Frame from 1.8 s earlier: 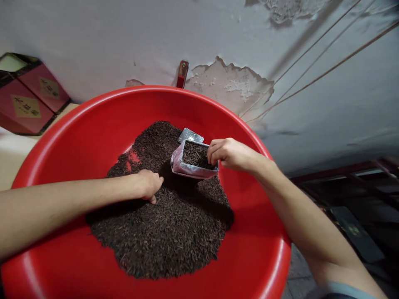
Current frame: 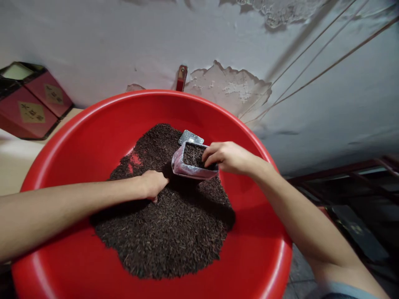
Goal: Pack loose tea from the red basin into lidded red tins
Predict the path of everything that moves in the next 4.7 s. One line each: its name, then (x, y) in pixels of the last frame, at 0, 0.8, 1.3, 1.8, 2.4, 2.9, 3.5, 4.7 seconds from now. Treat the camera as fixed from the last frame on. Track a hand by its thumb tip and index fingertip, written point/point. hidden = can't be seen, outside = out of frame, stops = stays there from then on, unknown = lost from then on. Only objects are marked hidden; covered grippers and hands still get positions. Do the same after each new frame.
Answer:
left hand: (152, 203)/(161, 189) (155, 170)/(164, 167) (204, 153)/(213, 148) (200, 147)/(215, 142) (151, 196)/(158, 186) (186, 152)/(195, 147) (163, 188)/(168, 166) (204, 186)/(211, 151)
right hand: (220, 160)/(207, 169) (216, 145)/(203, 149) (236, 125)/(223, 124) (233, 128)/(220, 128) (209, 158)/(201, 161) (221, 134)/(212, 132) (209, 151)/(192, 153) (218, 154)/(218, 153)

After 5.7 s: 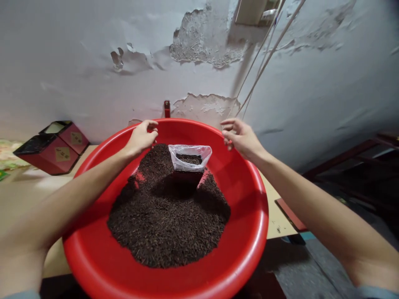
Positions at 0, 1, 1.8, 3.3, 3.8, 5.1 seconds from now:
red tea tin: (188, 173) (188, 173) (186, 166) (190, 179) (184, 187) (188, 187)
clear plastic liner bag: (190, 158) (186, 161) (178, 155) (180, 167) (180, 175) (185, 182)
left hand: (162, 133)/(160, 127) (190, 156)/(190, 156) (194, 180)/(168, 143) (180, 179)/(197, 151) (184, 190)/(190, 160) (178, 201)/(190, 187)
right hand: (220, 131)/(220, 124) (181, 164)/(181, 154) (181, 145)/(183, 147) (191, 169)/(196, 172) (199, 179)/(198, 184) (184, 161)/(179, 149)

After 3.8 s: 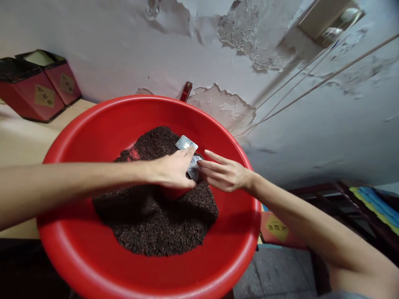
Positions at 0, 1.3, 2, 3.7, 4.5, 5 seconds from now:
red tea tin: (186, 179) (190, 180) (191, 178) (176, 178) (192, 167) outside
black tin lid: (186, 145) (183, 142) (210, 135) (184, 168) (200, 162) outside
clear plastic liner bag: (194, 167) (195, 177) (194, 174) hidden hidden hidden
left hand: (189, 182)/(201, 154) (179, 192)/(194, 181) (180, 188)/(194, 177) (181, 157)/(191, 152) unknown
right hand: (207, 176)/(202, 180) (185, 151)/(183, 137) (200, 151)/(208, 119) (186, 172)/(183, 150) (200, 166)/(217, 139) unknown

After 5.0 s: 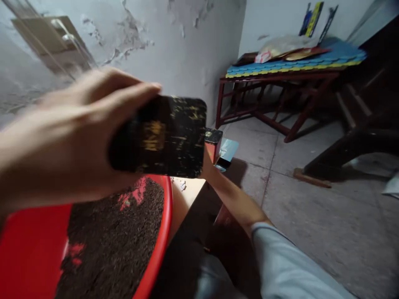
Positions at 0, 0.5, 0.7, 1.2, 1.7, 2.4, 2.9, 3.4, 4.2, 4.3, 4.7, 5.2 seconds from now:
red tea tin: (159, 141) (206, 164) (207, 159) (201, 158) hidden hidden hidden hidden hidden hidden hidden hidden
black tin lid: (159, 135) (203, 158) (205, 151) (204, 146) hidden hidden hidden hidden hidden hidden hidden hidden
red tea tin: outside outside outside outside outside outside outside outside (68, 202) (62, 215) (58, 241) (60, 250)
tin lid with shiny gold inside: hidden hidden hidden hidden hidden hidden hidden outside (128, 205) stops
left hand: (157, 152)/(170, 95) (190, 158)/(210, 141) (194, 159)/(210, 136) (192, 162)/(204, 138) outside outside outside unknown

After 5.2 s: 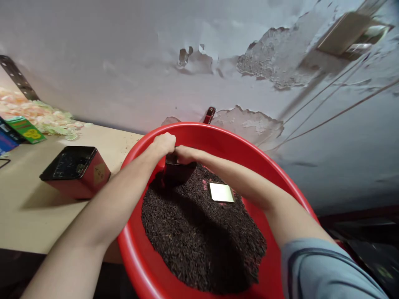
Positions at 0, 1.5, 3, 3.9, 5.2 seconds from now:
red tea tin: (179, 168) (180, 167) (180, 167) (176, 168) (191, 165)
clear plastic liner bag: hidden (184, 146) (184, 154) (176, 158) (187, 157)
left hand: (170, 149)/(172, 147) (179, 146)/(189, 133) (162, 162)/(168, 152) (167, 155)/(168, 159) (184, 156)/(185, 159)
right hand: (178, 158)/(176, 156) (194, 133)/(198, 140) (206, 162)/(194, 153) (189, 170)/(184, 160) (231, 183)/(225, 178)

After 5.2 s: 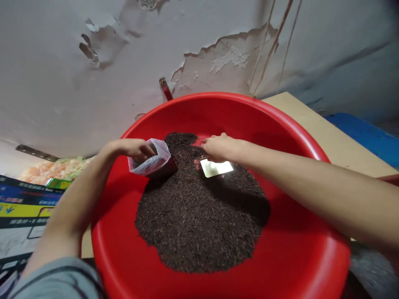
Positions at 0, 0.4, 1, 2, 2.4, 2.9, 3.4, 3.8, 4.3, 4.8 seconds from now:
red tea tin: (157, 164) (150, 173) (151, 173) (152, 173) (155, 173) (162, 173) stops
clear plastic liner bag: (150, 159) (148, 168) (149, 168) (148, 167) (152, 167) (160, 169) (158, 164) stops
handful of loose tea: hidden hidden hidden (174, 147) (175, 137) (143, 144) hidden hidden hidden hidden
left hand: (146, 160)/(152, 160) (136, 165)/(140, 164) (145, 166)/(145, 165) (144, 151)/(147, 152) (146, 156)/(149, 155) (144, 160)/(152, 161) (136, 147)/(141, 147) (137, 143)/(139, 141) (146, 142)/(147, 142) (151, 146)/(152, 149)
right hand: (211, 160)/(204, 157) (182, 174)/(185, 150) (168, 147)/(169, 137) (169, 153)/(169, 145) (168, 142)/(171, 135) (130, 131)/(137, 124) (117, 143)/(129, 149) (172, 141)/(176, 130) (179, 153)/(178, 148) (168, 134)/(173, 137)

